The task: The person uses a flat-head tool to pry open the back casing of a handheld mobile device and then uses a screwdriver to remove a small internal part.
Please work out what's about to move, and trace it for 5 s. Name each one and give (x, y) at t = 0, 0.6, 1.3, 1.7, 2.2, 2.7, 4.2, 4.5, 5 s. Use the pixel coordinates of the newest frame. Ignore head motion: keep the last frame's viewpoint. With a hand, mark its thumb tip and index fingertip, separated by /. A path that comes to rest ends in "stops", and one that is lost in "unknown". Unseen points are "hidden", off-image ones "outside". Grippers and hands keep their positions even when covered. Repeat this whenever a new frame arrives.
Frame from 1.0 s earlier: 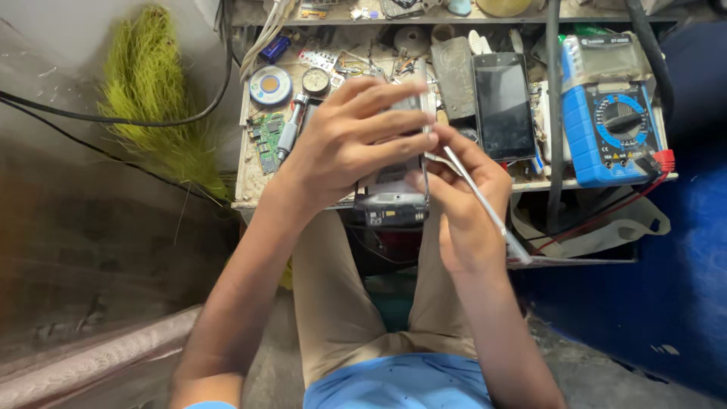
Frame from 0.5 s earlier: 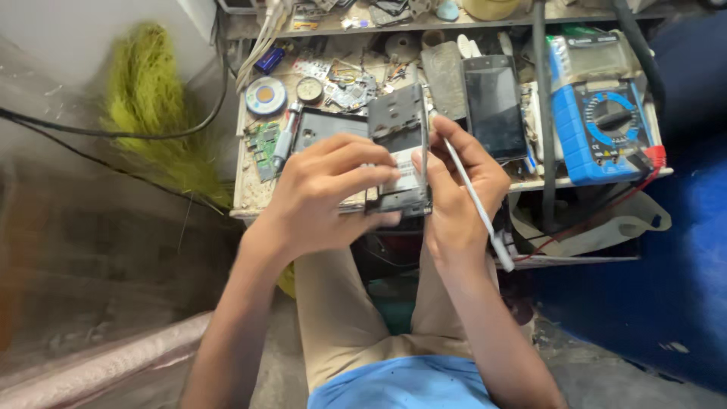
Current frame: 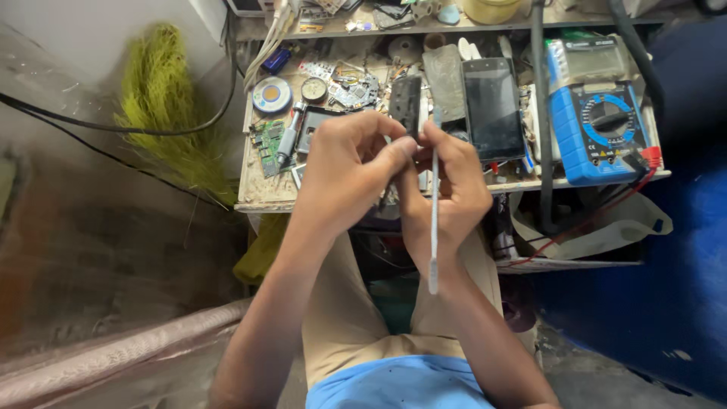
opened black smartphone with loose casing frame: (402, 139) (380, 108) (383, 103) (385, 102) (392, 100) (402, 99) (379, 119) (386, 116) (377, 122)
flat metal pry tool: (434, 204) (410, 176) (414, 163) (415, 165) (413, 161) (426, 165) (437, 170) stops
left hand: (411, 142)/(405, 141) (395, 119)/(393, 128) (397, 111)/(395, 124) (399, 110)/(397, 122) (396, 124)/(386, 109) (408, 121)/(372, 32) (380, 79)/(343, 69) (388, 79)/(354, 55) (378, 87)/(351, 101)
right hand: (406, 154)/(429, 121) (389, 126)/(390, 96) (394, 122)/(393, 88) (395, 122)/(398, 87) (386, 120)/(397, 88) (396, 106)/(412, 92) (376, 126)/(380, 109) (386, 118)/(387, 108) (377, 126)/(381, 110)

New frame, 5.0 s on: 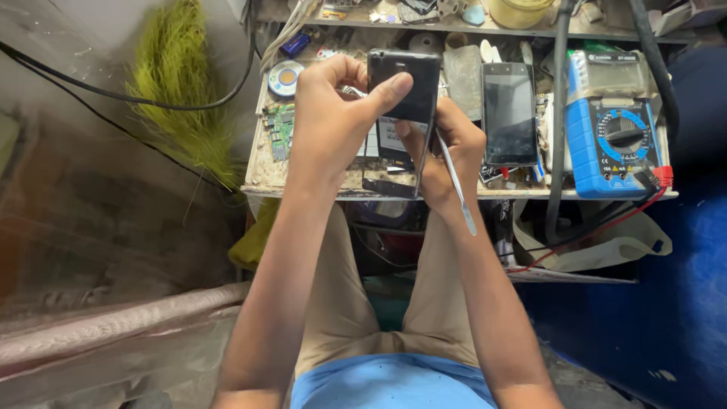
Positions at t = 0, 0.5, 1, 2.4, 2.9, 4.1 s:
opened black smartphone with loose casing frame: (401, 118) (402, 119) (404, 121) (412, 128) stops
flat metal pry tool: (452, 174) (456, 173) (459, 175) (476, 159) (487, 157) (491, 148)
left hand: (408, 83)/(379, 95) (411, 75)/(375, 97) (408, 79)/(375, 95) (390, 114)/(377, 69) (382, 129)/(385, 82) (383, 129)/(386, 83)
right hand: (400, 122)/(406, 108) (399, 123)/(402, 102) (402, 121)/(404, 110) (409, 135)/(402, 123) (416, 135)/(403, 127) (424, 129)/(413, 122)

